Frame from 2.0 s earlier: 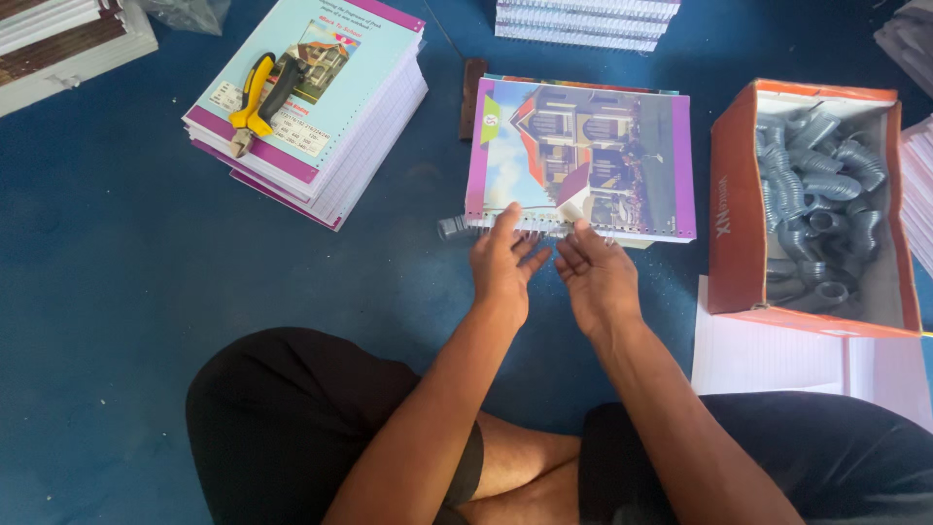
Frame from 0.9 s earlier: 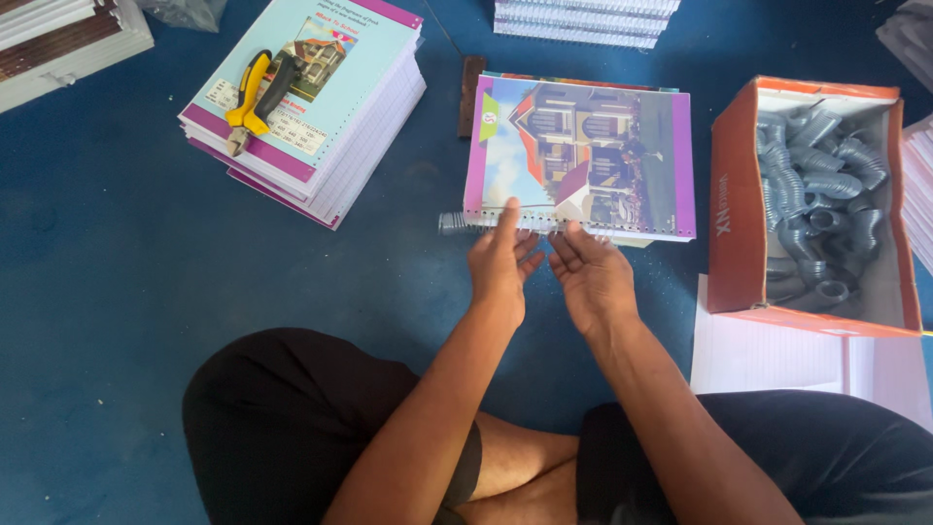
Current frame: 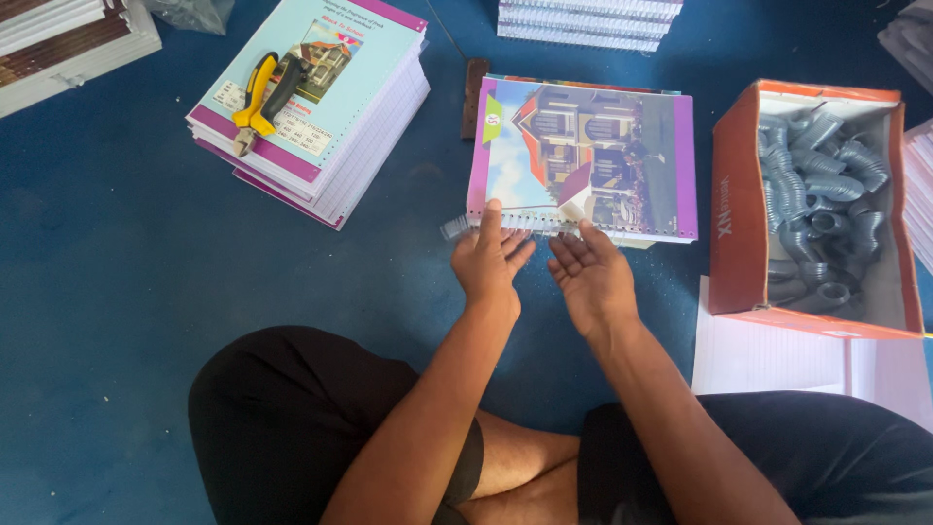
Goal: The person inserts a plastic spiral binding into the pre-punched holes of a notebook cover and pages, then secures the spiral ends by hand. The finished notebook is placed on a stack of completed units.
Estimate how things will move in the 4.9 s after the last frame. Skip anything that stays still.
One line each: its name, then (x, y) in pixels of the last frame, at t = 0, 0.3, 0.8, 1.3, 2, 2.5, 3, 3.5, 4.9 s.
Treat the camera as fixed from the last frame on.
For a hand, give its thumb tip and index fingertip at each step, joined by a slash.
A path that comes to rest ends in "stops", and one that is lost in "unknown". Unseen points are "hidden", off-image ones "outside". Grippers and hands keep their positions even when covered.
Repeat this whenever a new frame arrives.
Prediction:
left hand: (494, 205)/(504, 223) (521, 210)/(525, 220) (553, 231)/(551, 227) (524, 216)/(531, 218) (494, 205)/(500, 214) (523, 211)/(531, 224) (493, 204)/(495, 229) (486, 205)/(494, 226) (509, 215)/(518, 221)
right hand: (587, 226)/(574, 228) (586, 220)/(573, 232) (629, 227)/(589, 225) (635, 218)/(595, 238) (633, 218)/(599, 236) (585, 228)/(583, 222) (574, 227)/(574, 216) (576, 231)/(569, 223) (584, 222)/(575, 226)

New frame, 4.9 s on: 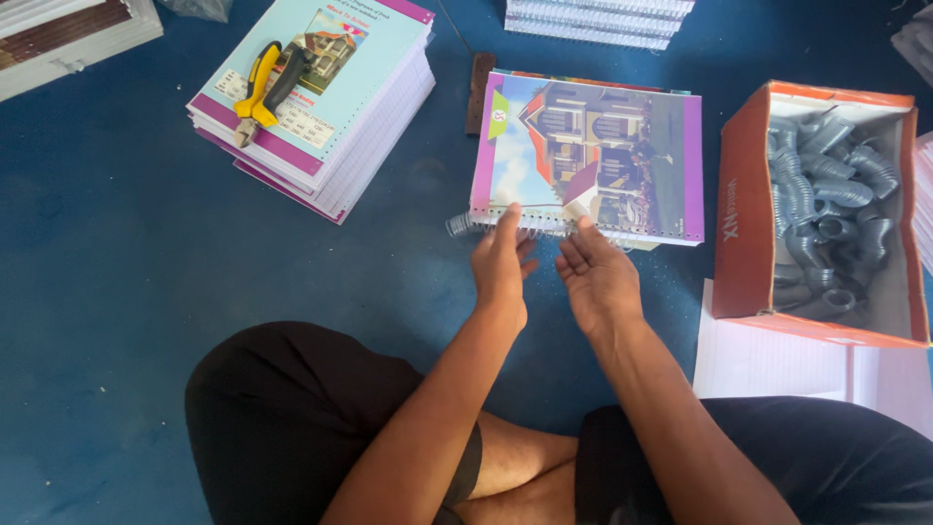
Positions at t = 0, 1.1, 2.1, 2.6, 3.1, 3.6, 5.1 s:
left hand: (513, 213)/(521, 219) (511, 201)/(530, 218) (497, 204)/(502, 220) (553, 228)/(552, 216) (516, 214)/(525, 214) (549, 223)/(551, 216) (491, 207)/(497, 215)
right hand: (589, 222)/(579, 225) (638, 229)/(600, 224) (647, 221)/(611, 224) (649, 227)/(613, 229) (618, 218)/(598, 227) (600, 217)/(580, 231) (580, 232)/(578, 221)

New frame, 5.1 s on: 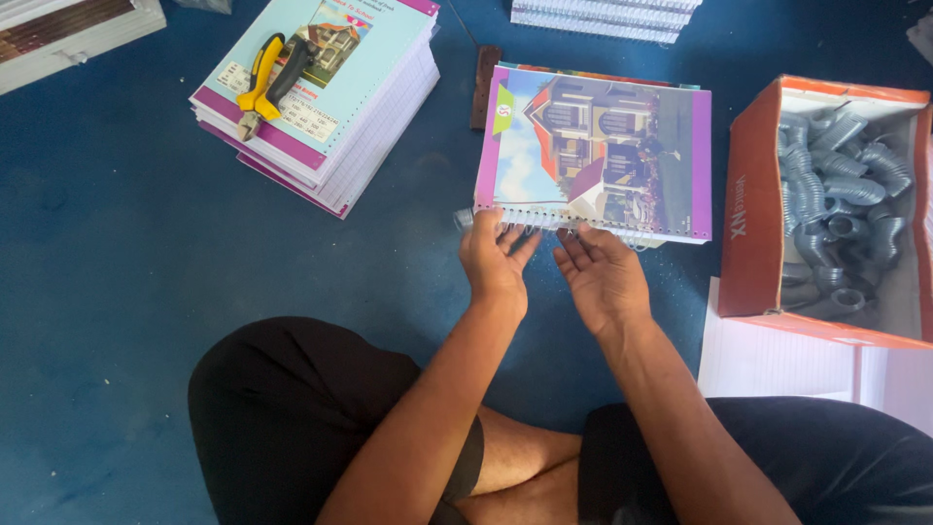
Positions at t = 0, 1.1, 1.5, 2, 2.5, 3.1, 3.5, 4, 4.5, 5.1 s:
left hand: (496, 202)/(502, 209) (551, 221)/(540, 209) (541, 213)/(544, 217) (548, 214)/(553, 226) (526, 210)/(533, 216) (512, 209)/(523, 212) (500, 209)/(506, 210) (505, 204)/(507, 213) (518, 219)/(518, 203) (531, 211)/(521, 199)
right hand: (587, 228)/(585, 216) (601, 236)/(593, 224) (601, 224)/(594, 225) (608, 225)/(593, 234) (647, 242)/(640, 238) (659, 224)/(631, 231) (665, 213)/(631, 228) (663, 219)/(629, 239) (624, 220)/(610, 225) (596, 229)/(591, 219)

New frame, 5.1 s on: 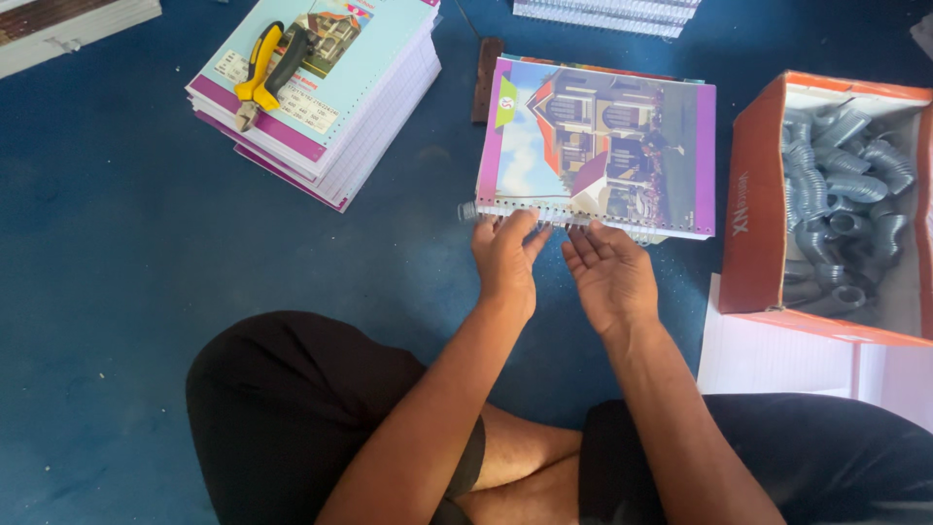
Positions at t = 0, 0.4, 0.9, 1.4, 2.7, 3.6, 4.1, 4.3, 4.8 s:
left hand: (532, 203)/(522, 192) (532, 198)/(529, 213) (501, 191)/(502, 213) (548, 220)/(540, 199) (491, 186)/(504, 207) (493, 198)/(505, 203) (502, 200)/(504, 206) (502, 189)/(505, 207) (548, 204)/(544, 222)
right hand: (598, 223)/(593, 213) (596, 223)/(592, 218) (599, 225)/(593, 216) (604, 211)/(590, 223) (667, 233)/(642, 236) (672, 223)/(640, 243) (676, 216)/(631, 231) (637, 220)/(611, 218) (612, 221)/(596, 213)

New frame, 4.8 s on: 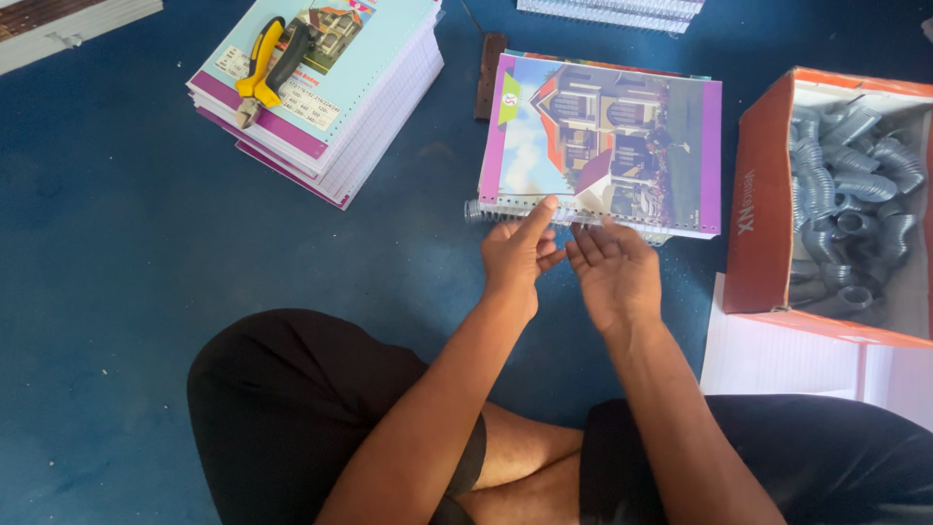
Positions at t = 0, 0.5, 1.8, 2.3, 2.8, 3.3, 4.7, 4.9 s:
left hand: (550, 203)/(545, 221) (505, 191)/(508, 211) (524, 195)/(529, 207) (538, 198)/(540, 213) (534, 194)/(539, 210) (536, 195)/(541, 210) (508, 200)/(505, 207) (512, 190)/(509, 209)
right hand: (614, 220)/(598, 213) (608, 219)/(594, 214) (629, 217)/(615, 216) (646, 215)/(624, 215) (678, 229)/(639, 224) (680, 224)/(643, 227) (665, 209)/(630, 225) (638, 215)/(619, 212)

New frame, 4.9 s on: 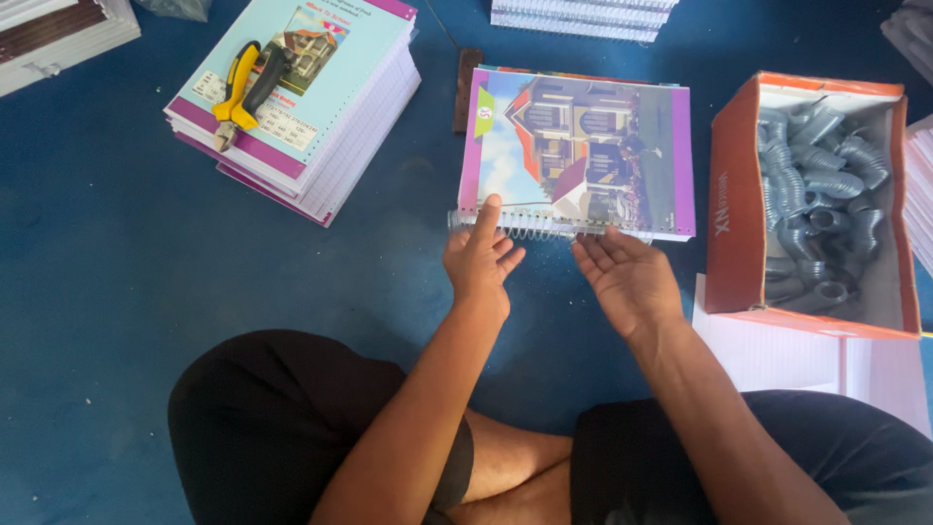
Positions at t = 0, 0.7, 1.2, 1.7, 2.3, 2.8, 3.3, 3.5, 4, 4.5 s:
left hand: (495, 204)/(493, 222) (481, 205)/(492, 216) (486, 200)/(486, 224) (528, 214)/(525, 227) (519, 214)/(519, 223) (489, 206)/(492, 218) (470, 202)/(484, 228) (468, 201)/(483, 221) (478, 213)/(483, 213) (483, 212)/(487, 206)
right hand: (617, 224)/(600, 221) (602, 223)/(588, 224) (601, 229)/(596, 220) (595, 227)/(583, 221) (600, 232)/(587, 225) (615, 226)/(598, 228) (663, 232)/(625, 232) (666, 232)/(625, 231) (662, 215)/(622, 236) (652, 218)/(636, 226)

